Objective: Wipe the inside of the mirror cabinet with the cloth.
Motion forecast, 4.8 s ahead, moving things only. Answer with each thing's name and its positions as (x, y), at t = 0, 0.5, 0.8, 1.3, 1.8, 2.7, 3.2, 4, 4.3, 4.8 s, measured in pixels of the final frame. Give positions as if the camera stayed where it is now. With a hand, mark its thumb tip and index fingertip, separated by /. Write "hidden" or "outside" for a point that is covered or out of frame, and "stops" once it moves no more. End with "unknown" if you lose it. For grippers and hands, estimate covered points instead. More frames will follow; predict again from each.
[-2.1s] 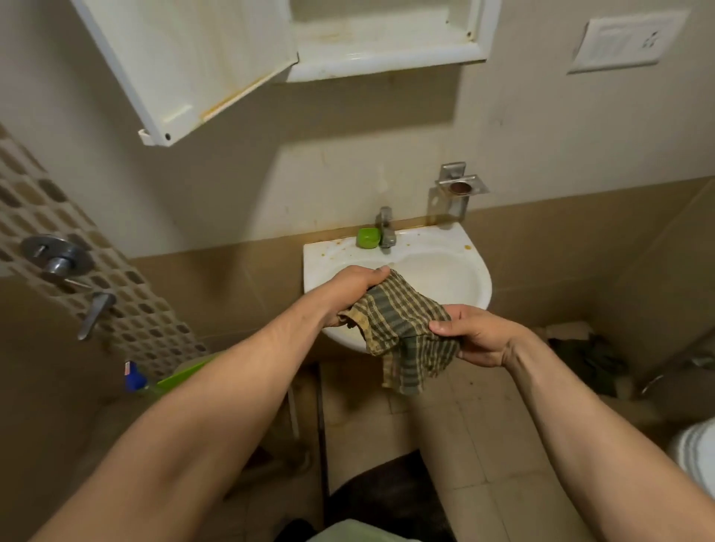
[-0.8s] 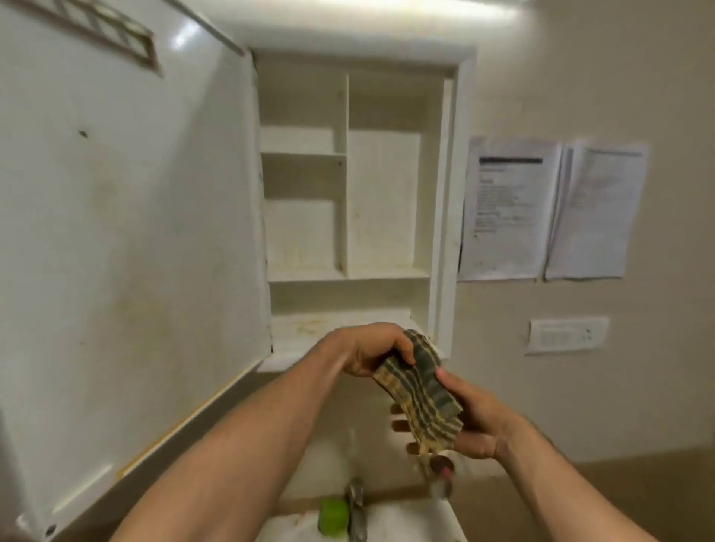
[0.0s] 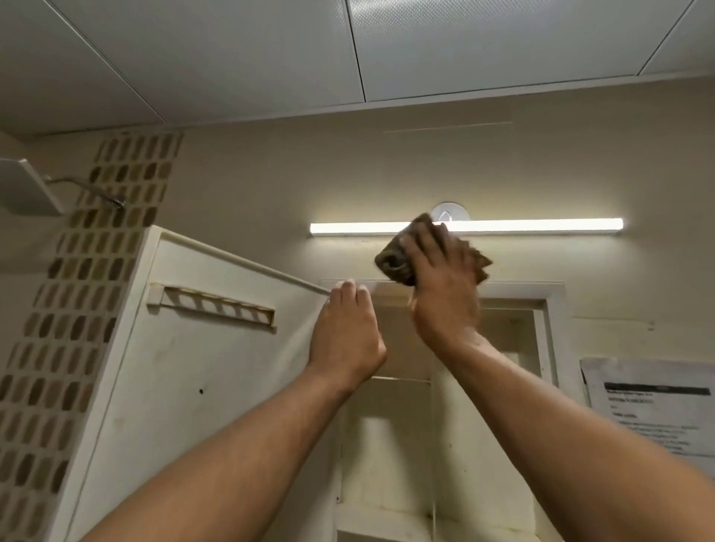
checkered cloth: (416, 250) (394, 270) (403, 277) (410, 273) (438, 279) (491, 290) (517, 302) (529, 296) (483, 322) (421, 294)
left hand: (368, 325)/(360, 285) (365, 306)/(353, 253) (398, 273)/(380, 246) (387, 275)/(365, 250) (373, 270)/(354, 254) (400, 295)/(390, 271) (427, 306)/(418, 269) (430, 309)/(417, 273) (401, 333)/(394, 289) (369, 309)/(370, 275)
right hand: (421, 278)/(407, 230) (376, 313)/(346, 277) (368, 313)/(356, 272) (366, 293)/(359, 278) (389, 291)/(393, 294) (476, 301)/(471, 265) (506, 312)/(490, 264) (552, 311)/(552, 260) (474, 340)/(475, 310) (406, 321)/(408, 290)

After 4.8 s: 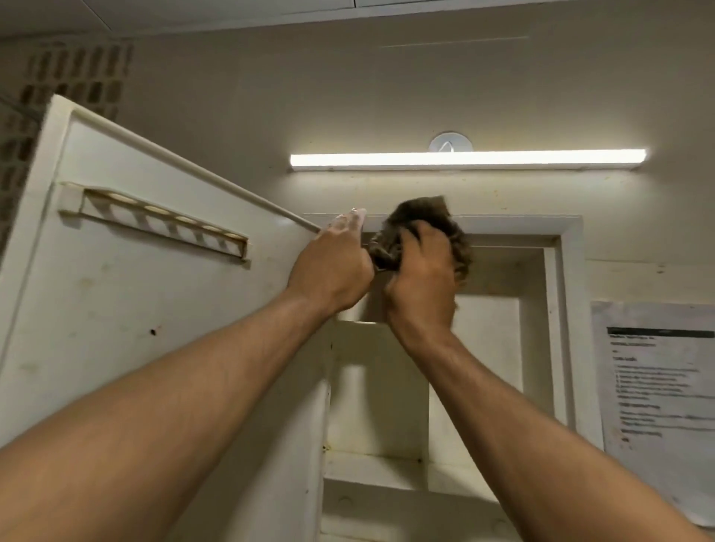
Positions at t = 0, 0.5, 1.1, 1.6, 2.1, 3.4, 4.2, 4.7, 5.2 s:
checkered cloth: (419, 229) (392, 254) (414, 260) (385, 253) (479, 253) (563, 298) (554, 355) (553, 366) (562, 376)
left hand: (359, 246)/(360, 208) (377, 291)/(357, 251) (389, 341)/(377, 329) (393, 344)/(381, 332) (409, 342)/(394, 296) (471, 332)/(450, 282) (471, 386)/(437, 329) (471, 410)/(438, 352) (473, 412)/(433, 355)
right hand: (401, 260)/(405, 225) (399, 279)/(388, 244) (430, 278)/(417, 254) (392, 279)/(381, 240) (486, 265)/(479, 251) (562, 326)/(587, 272) (577, 394)/(577, 325) (564, 395)/(556, 335) (574, 409)/(557, 349)

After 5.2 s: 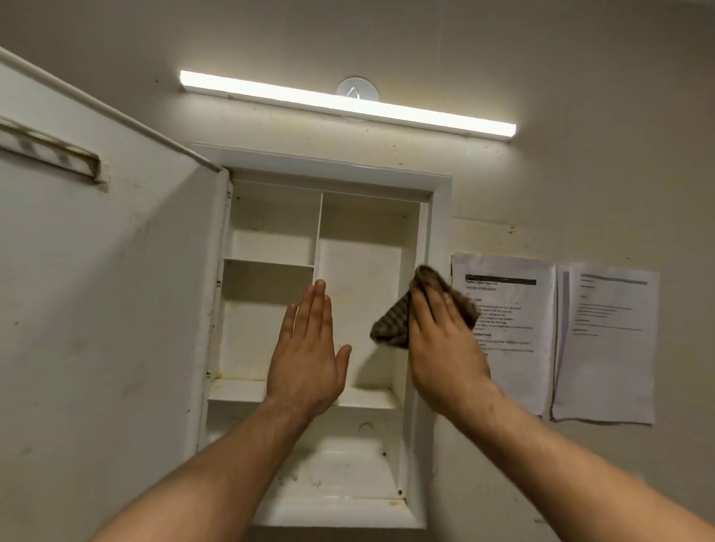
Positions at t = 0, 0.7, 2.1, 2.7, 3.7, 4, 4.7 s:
checkered cloth: (416, 310) (409, 395) (416, 316) (408, 434) (392, 514) (400, 460) (409, 497)
left hand: (347, 340)/(318, 293) (343, 378)/(319, 325) (342, 377)/(318, 328) (342, 403)/(318, 350) (341, 428)/(311, 372) (338, 437)/(312, 381) (340, 443)/(312, 387)
right hand: (419, 334)/(416, 289) (402, 431)/(415, 378) (414, 347)/(415, 303) (383, 463)/(410, 413) outside/(394, 500) (390, 503)/(403, 448) (383, 519)/(434, 492)

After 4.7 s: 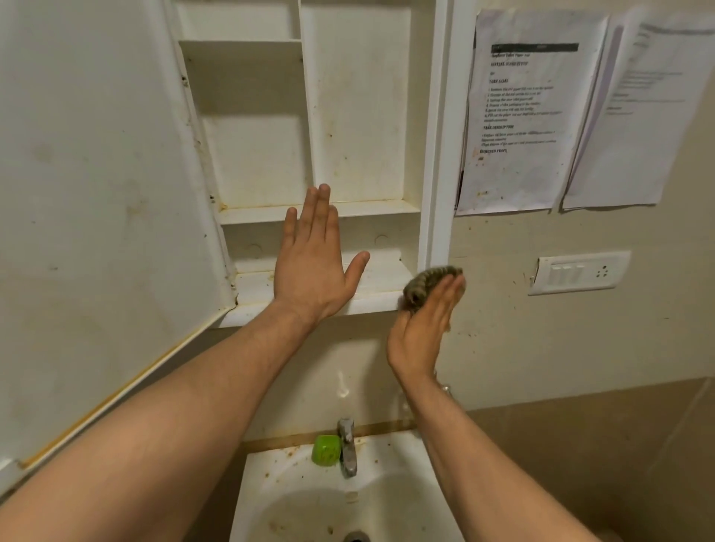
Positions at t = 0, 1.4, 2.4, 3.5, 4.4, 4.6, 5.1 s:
checkered cloth: (428, 285) (377, 285) (366, 280) (315, 300) (381, 263) (366, 270) (368, 259)
left hand: (363, 246)/(325, 201) (301, 339)/(280, 297) (294, 339)/(277, 296) (299, 344)/(277, 294) (304, 319)/(281, 276) stops
right hand: (406, 303)/(451, 278) (371, 314)/(380, 298) (369, 307)/(383, 298) (307, 324)/(309, 295) (400, 272)/(388, 246) (378, 280)/(383, 268) (367, 268)/(382, 269)

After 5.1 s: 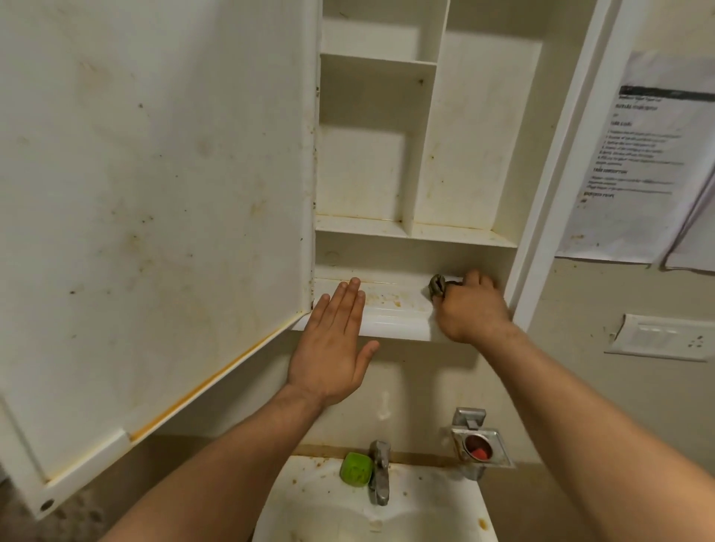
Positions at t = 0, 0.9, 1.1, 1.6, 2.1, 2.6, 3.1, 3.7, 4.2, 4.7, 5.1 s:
checkered cloth: (445, 286) (370, 276) (339, 287) (321, 280) (396, 296) (322, 283) (355, 269) (322, 277) (383, 297) (327, 294) (333, 274)
left hand: (375, 336)/(357, 290) (362, 345)/(342, 293) (361, 350)/(338, 302) (350, 364)/(338, 327) (346, 357)/(334, 343) (350, 363)/(333, 345) (346, 360)/(331, 345) (351, 357)/(336, 348) (347, 363)/(335, 357) (337, 366)/(327, 357) (344, 361)/(333, 350)
right hand: (444, 296)/(457, 299) (361, 303)/(369, 309) (341, 294)/(342, 297) (333, 290)/(335, 294) (399, 292)/(406, 299) (329, 278)/(327, 283) (368, 247)/(368, 241) (330, 268)/(326, 279) (368, 290)/(389, 307) (322, 278)/(325, 288) (334, 262)/(324, 262)

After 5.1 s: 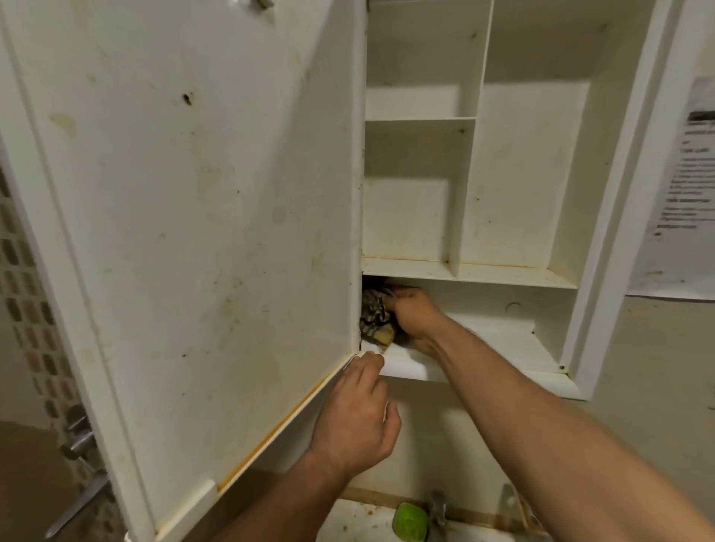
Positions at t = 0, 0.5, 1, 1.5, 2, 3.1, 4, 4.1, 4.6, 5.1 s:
checkered cloth: (379, 314) (441, 322) (375, 316) (465, 335) (550, 361) (451, 303) (499, 304) (495, 309) (483, 328) (476, 325)
left hand: (392, 404)/(380, 391) (396, 392)/(388, 386) (390, 394)/(385, 387) (400, 393)/(389, 382) (424, 386)/(414, 357) (438, 353)/(417, 304) (434, 351)/(413, 312) (434, 350)/(412, 312) (436, 361)/(414, 319) (432, 360)/(408, 319)
right hand: (380, 303)/(370, 302) (452, 304)/(453, 290) (380, 321)/(361, 305) (476, 348)/(484, 330) (585, 314)/(573, 313) (461, 326)/(461, 294) (482, 319)/(517, 308) (474, 322)/(509, 315) (472, 323)/(507, 327) (478, 328)/(486, 333)

